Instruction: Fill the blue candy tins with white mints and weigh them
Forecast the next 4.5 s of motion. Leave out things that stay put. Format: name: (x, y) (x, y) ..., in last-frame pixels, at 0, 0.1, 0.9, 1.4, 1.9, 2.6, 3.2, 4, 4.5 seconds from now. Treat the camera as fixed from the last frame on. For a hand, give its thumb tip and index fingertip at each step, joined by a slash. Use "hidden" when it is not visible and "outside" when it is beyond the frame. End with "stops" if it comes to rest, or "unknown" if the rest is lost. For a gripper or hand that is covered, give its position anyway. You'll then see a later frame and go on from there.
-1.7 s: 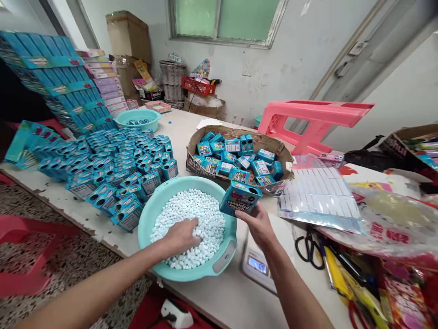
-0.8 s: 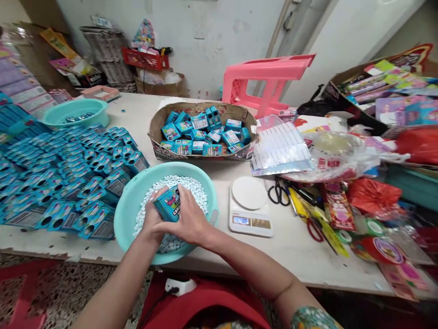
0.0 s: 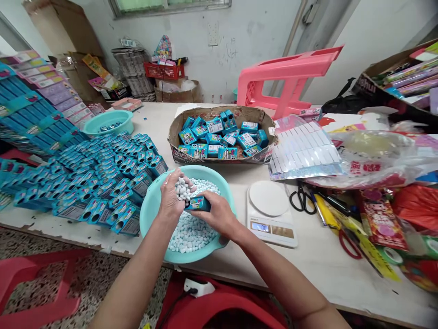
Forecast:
blue candy tin: (198, 204) (198, 201) (201, 197) (201, 195) (212, 190) (201, 206) (202, 206) (200, 202) (198, 206)
left hand: (181, 170)/(182, 176) (181, 170)/(182, 175) (185, 166)/(184, 173) (179, 167)/(182, 172) (217, 222)/(213, 204) (174, 178)/(174, 179) (177, 170)/(177, 173) (180, 172)/(180, 177) (186, 172)/(185, 178)
right hand: (192, 212)/(195, 198) (192, 211)/(195, 197) (193, 202)/(195, 190) (197, 201)/(200, 188) (209, 192)/(214, 180) (194, 210)/(198, 199) (191, 207)/(196, 196) (191, 207)/(196, 195) (186, 209)/(191, 198)

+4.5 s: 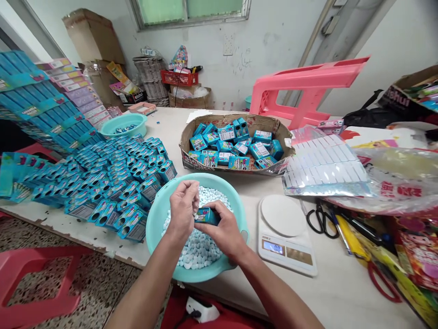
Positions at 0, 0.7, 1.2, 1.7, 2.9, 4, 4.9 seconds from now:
blue candy tin: (207, 217) (281, 202) (291, 199) (295, 207) stops
blue candy tin: hidden (244, 160) (244, 160) (227, 155) (309, 228) (207, 216) (211, 215)
left hand: (200, 183)/(198, 188) (206, 247)/(206, 235) (203, 241)/(207, 238) (199, 244)/(206, 239) (185, 205)/(188, 203) unknown
right hand: (197, 222)/(203, 210) (282, 204)/(290, 196) (285, 176)/(301, 161) (231, 154)/(234, 150) (323, 241)/(317, 215) (200, 223)/(205, 207) (203, 221)/(207, 206)

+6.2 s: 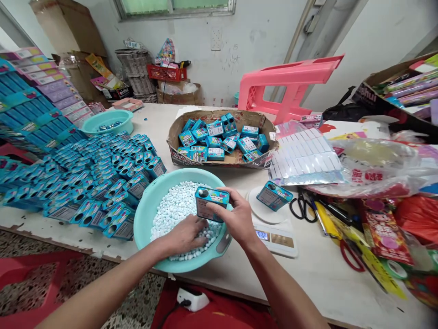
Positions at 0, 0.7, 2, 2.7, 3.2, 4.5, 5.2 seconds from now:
blue candy tin: (211, 204) (193, 215) (201, 213) (205, 212) (192, 218) (261, 263) (255, 265)
left hand: (203, 238)/(204, 233) (174, 183)/(172, 192) (173, 190)/(176, 190) (182, 202)/(179, 207) (172, 184)/(169, 201) (172, 199)/(172, 202) (195, 216)/(195, 217)
right hand: (208, 207)/(214, 192) (187, 223)/(191, 209) (197, 218)/(202, 204) (202, 217)/(206, 204) (187, 226)/(190, 211) (261, 278)/(268, 254) (276, 202)/(286, 192)

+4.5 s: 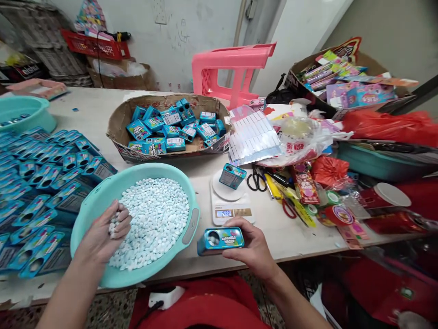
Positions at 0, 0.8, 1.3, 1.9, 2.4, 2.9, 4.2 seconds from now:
blue candy tin: (233, 176) (232, 177) (176, 198) outside outside outside outside
blue candy tin: (222, 241) (221, 243) (221, 243) (221, 243) (221, 242) (233, 181) (232, 182)
left hand: (121, 204)/(121, 208) (153, 216)/(156, 217) (143, 189)/(150, 186) outside unknown
right hand: (221, 256)/(226, 232) (232, 182)/(241, 171) (177, 206)/(179, 196) (201, 203)/(204, 184) (221, 254)/(220, 233) (232, 181)/(238, 174) (227, 181)/(235, 176)

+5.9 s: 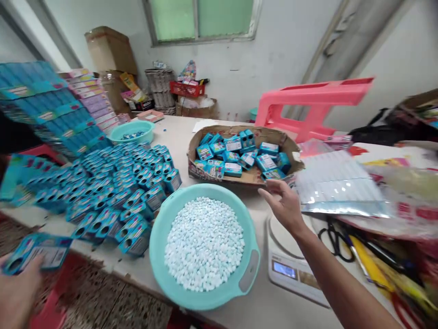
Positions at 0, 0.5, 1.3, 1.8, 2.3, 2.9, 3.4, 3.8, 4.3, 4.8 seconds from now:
blue candy tin: (248, 160) (248, 156) (253, 159) (249, 213) (228, 229) (217, 233) (216, 233) (217, 232) (232, 230) (232, 230)
right hand: (263, 190)/(267, 181) (251, 160)/(243, 153) (251, 162)/(256, 154) (249, 210)/(253, 199) (225, 237)/(229, 221) (209, 240)/(214, 225) (210, 240)/(215, 226) (209, 241)/(213, 226) (232, 236)/(237, 220) (232, 235)/(236, 221)

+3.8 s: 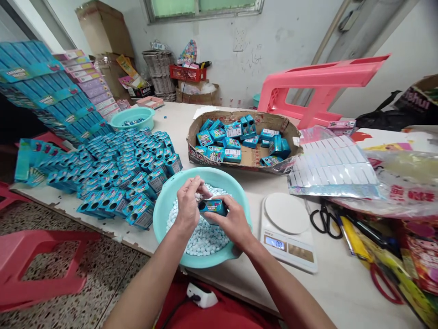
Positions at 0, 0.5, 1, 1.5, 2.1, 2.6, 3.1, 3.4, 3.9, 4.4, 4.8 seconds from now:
blue candy tin: (213, 207) (227, 206) (228, 206) (213, 211) (211, 209) (212, 205) (253, 202) (305, 208) (219, 210) (233, 210) (304, 202)
left hand: (200, 178)/(204, 185) (207, 223)/(198, 213) (203, 220)/(205, 216) (196, 179)/(191, 182) (195, 174)/(197, 183) (197, 175)/(200, 180) unknown
right hand: (205, 214)/(209, 202) (226, 209)/(231, 196) (225, 208)/(230, 197) (204, 217)/(211, 204) (204, 214)/(210, 201) (206, 211)/(212, 199) (253, 206)/(259, 194) (303, 205)/(312, 198) (211, 215)/(217, 202) (232, 217)/(238, 203) (305, 204)/(315, 200)

